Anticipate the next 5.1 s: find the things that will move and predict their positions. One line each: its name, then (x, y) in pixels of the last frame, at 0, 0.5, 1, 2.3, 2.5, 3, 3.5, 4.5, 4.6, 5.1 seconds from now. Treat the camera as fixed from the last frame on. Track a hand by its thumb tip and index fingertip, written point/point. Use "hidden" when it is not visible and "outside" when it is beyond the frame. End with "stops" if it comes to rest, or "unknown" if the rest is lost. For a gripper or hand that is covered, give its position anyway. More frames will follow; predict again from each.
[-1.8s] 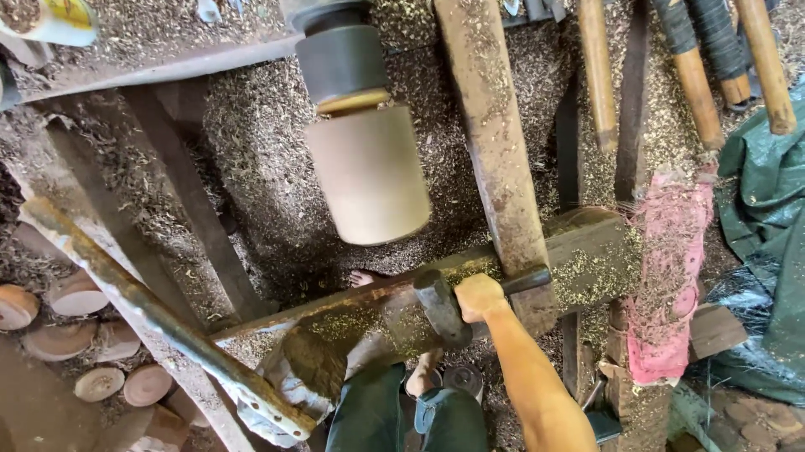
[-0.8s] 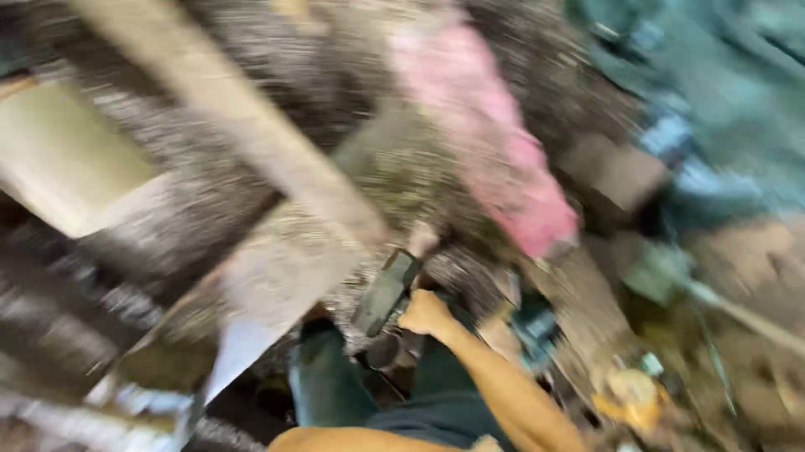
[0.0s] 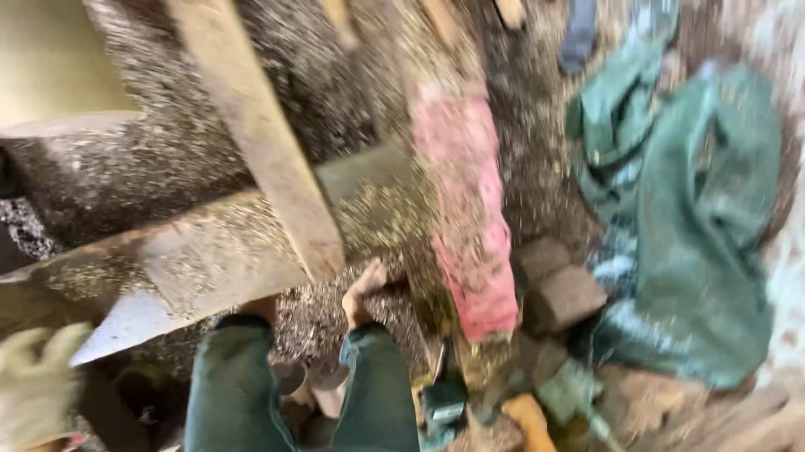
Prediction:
metal tool rest bar with holes on a block base: outside outside outside (158, 256) (168, 251) (172, 246) (140, 281) stops
long turning chisel with black-wrapped handle and pointed blade: (335, 15) (335, 15) (335, 15) outside outside (238, 156) (240, 207) (159, 213) (145, 215) (134, 215)
left hand: (81, 351)/(55, 344) (29, 362)/outside (105, 382)/(74, 385) (233, 236)/(224, 235) (231, 230)/(228, 229) (236, 225)/(240, 225) (300, 245)/(298, 243) (235, 168)/(220, 130) (233, 173)/(210, 125) (240, 152)/(242, 135)

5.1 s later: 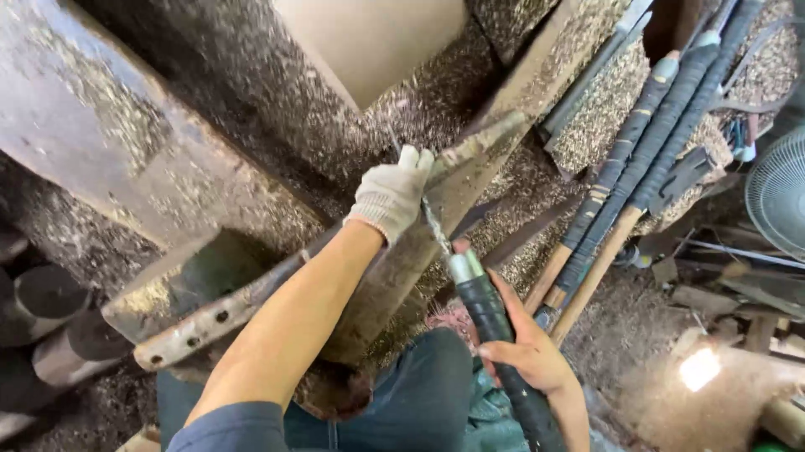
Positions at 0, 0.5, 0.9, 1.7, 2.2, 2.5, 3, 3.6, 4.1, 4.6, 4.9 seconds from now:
long turning chisel with black-wrapped handle and pointed blade: (488, 316) (467, 316) (471, 311) (496, 290) (465, 308) (452, 315) (471, 310) (495, 301) (483, 308) (458, 319) (465, 317)
left hand: (415, 177)/(424, 164) (401, 197)/(401, 180) (395, 190)/(389, 192) (388, 207)/(389, 190) (389, 206)/(392, 184) (385, 202)/(391, 177) (381, 199)/(385, 186) (388, 204)/(389, 196) (388, 206)/(390, 193) (388, 207)/(389, 186) (386, 201)/(388, 182)
right hand: (479, 351)/(487, 271) (460, 357)/(473, 276) (467, 350)/(471, 268) (495, 331)/(484, 240) (463, 346)/(466, 268) (446, 355)/(456, 280) (466, 345)/(462, 274) (495, 334)/(477, 262) (480, 344)/(470, 271) (451, 355)/(454, 285) (459, 352)/(459, 284)

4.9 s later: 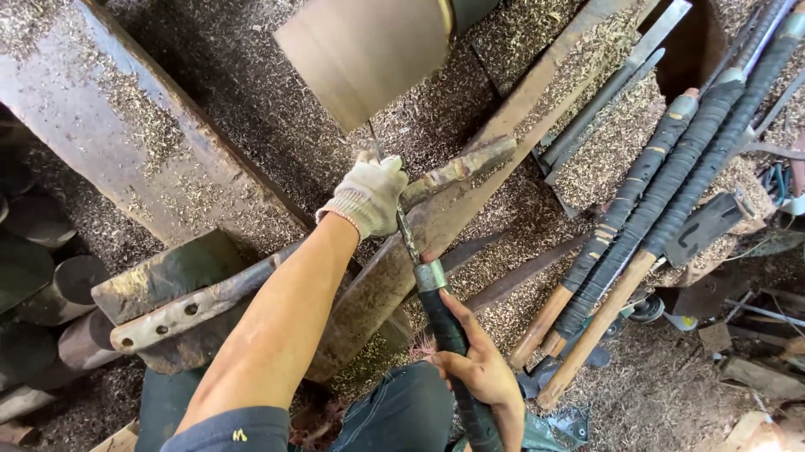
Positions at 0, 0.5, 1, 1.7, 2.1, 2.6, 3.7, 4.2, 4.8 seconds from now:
long turning chisel with black-wrapped handle and pointed blade: (447, 326) (470, 314) (485, 308) (448, 327) (465, 317) (490, 305) (464, 318) (478, 308) (511, 323)
right hand: (438, 361)/(444, 293) (465, 350)/(455, 283) (485, 345)/(468, 278) (434, 362)/(442, 295) (458, 355)/(455, 287) (490, 341)/(471, 275) (456, 355)/(458, 287) (475, 347)/(463, 280) (542, 342)/(526, 303)

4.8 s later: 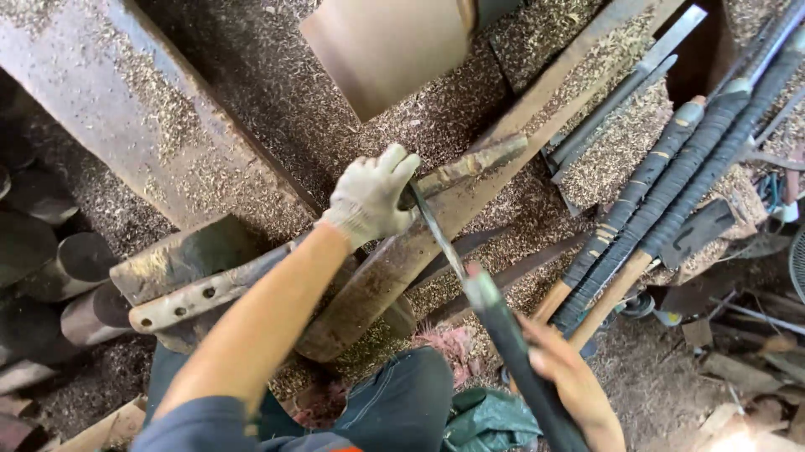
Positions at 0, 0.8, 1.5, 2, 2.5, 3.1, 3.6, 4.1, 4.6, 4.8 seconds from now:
long turning chisel with black-wrapped handle and pointed blade: (506, 336) (487, 362) (506, 322) (501, 332) (477, 343) (463, 344) (465, 343) (478, 339) (463, 340) (470, 340)
left hand: (401, 210)/(405, 177) (411, 132)/(363, 74) (414, 193)/(415, 177) (416, 196)/(423, 177) (427, 188)/(427, 169) (426, 178)/(423, 168) (420, 188)/(426, 170) stops
right hand: (535, 359)/(522, 318) (482, 411)/(496, 331) (508, 369)/(499, 277) (499, 379)/(495, 299) (467, 388)/(471, 314) (452, 382)/(454, 312) (452, 387)/(457, 318) (467, 383)/(464, 312) (448, 385)/(454, 315) (456, 383)/(460, 315)

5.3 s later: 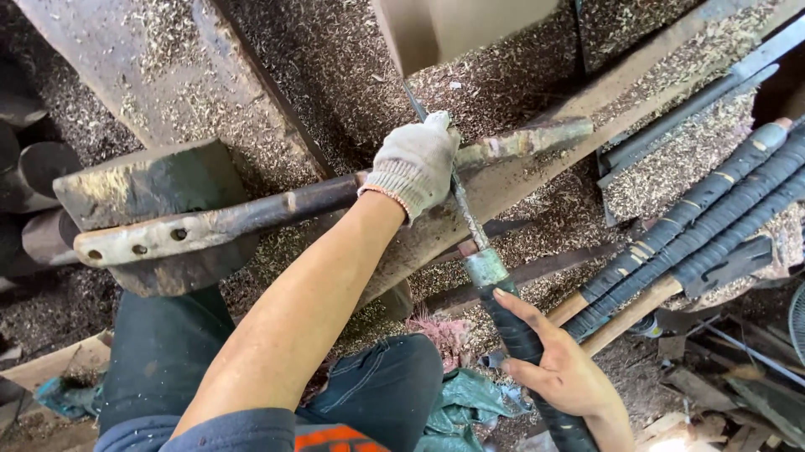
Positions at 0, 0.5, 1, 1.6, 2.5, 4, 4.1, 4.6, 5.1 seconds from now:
metal tool rest bar with holes on a block base: (333, 193) (333, 193) (333, 193) (333, 193) (372, 134) (372, 147) (357, 143) (319, 150) (319, 150)
long turning chisel with black-wrapped handle and pointed blade: (512, 319) (506, 321) (476, 330) (719, 310) (652, 196) stops
long turning chisel with black-wrapped handle and bent tip: (745, 229) (745, 229) (745, 229) (745, 229) (733, 172) (472, 365) (463, 363) (469, 322) (457, 304)
left hand: (448, 152)/(438, 137) (445, 161)/(443, 134) (452, 169)/(466, 149) (409, 40)/outside (362, 165)/(338, 139) (367, 162)/(373, 145) (362, 152)/(361, 141) (435, 120)/(490, 113) (432, 145)/(435, 117)
right hand: (506, 371)/(493, 293) (500, 371)/(495, 298) (459, 371)/(475, 301) (683, 394)/(698, 327) (598, 266)/(627, 281) (446, 439)/(481, 369) (439, 443)/(468, 368) (453, 391)/(467, 319) (423, 371)/(463, 301)

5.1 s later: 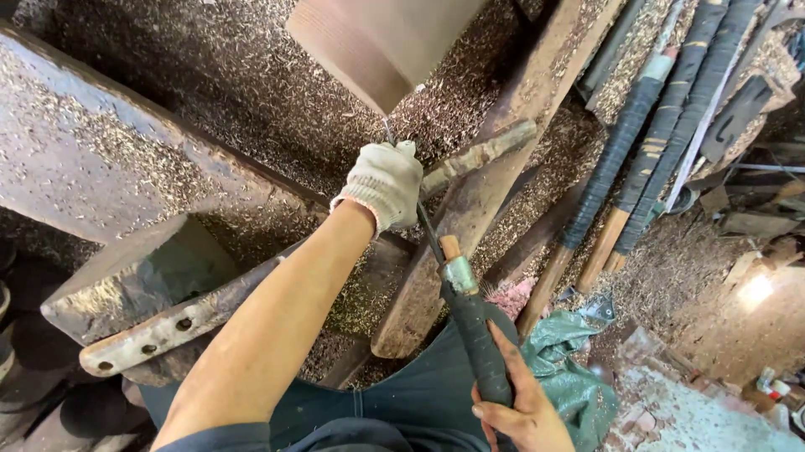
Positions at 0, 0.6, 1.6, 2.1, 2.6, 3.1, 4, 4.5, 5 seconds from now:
long turning chisel with black-wrapped handle and bent tip: (478, 336) (479, 332) (484, 334) (484, 331) (488, 331) stops
left hand: (399, 202)/(392, 174) (400, 200)/(395, 189) (404, 204)/(395, 181) (399, 202)/(393, 186) (404, 205)/(396, 187) (405, 207)/(395, 186) (391, 192)/(385, 171) (383, 184)/(383, 165) (378, 182)/(365, 191)
right hand: (474, 409)/(488, 324) (471, 406)/(482, 319) (477, 408)/(487, 321) (482, 404)/(490, 318) (483, 398)/(495, 316) (487, 401)/(492, 317) (489, 401)/(494, 314) (492, 401)/(493, 314) (484, 394)/(487, 310)

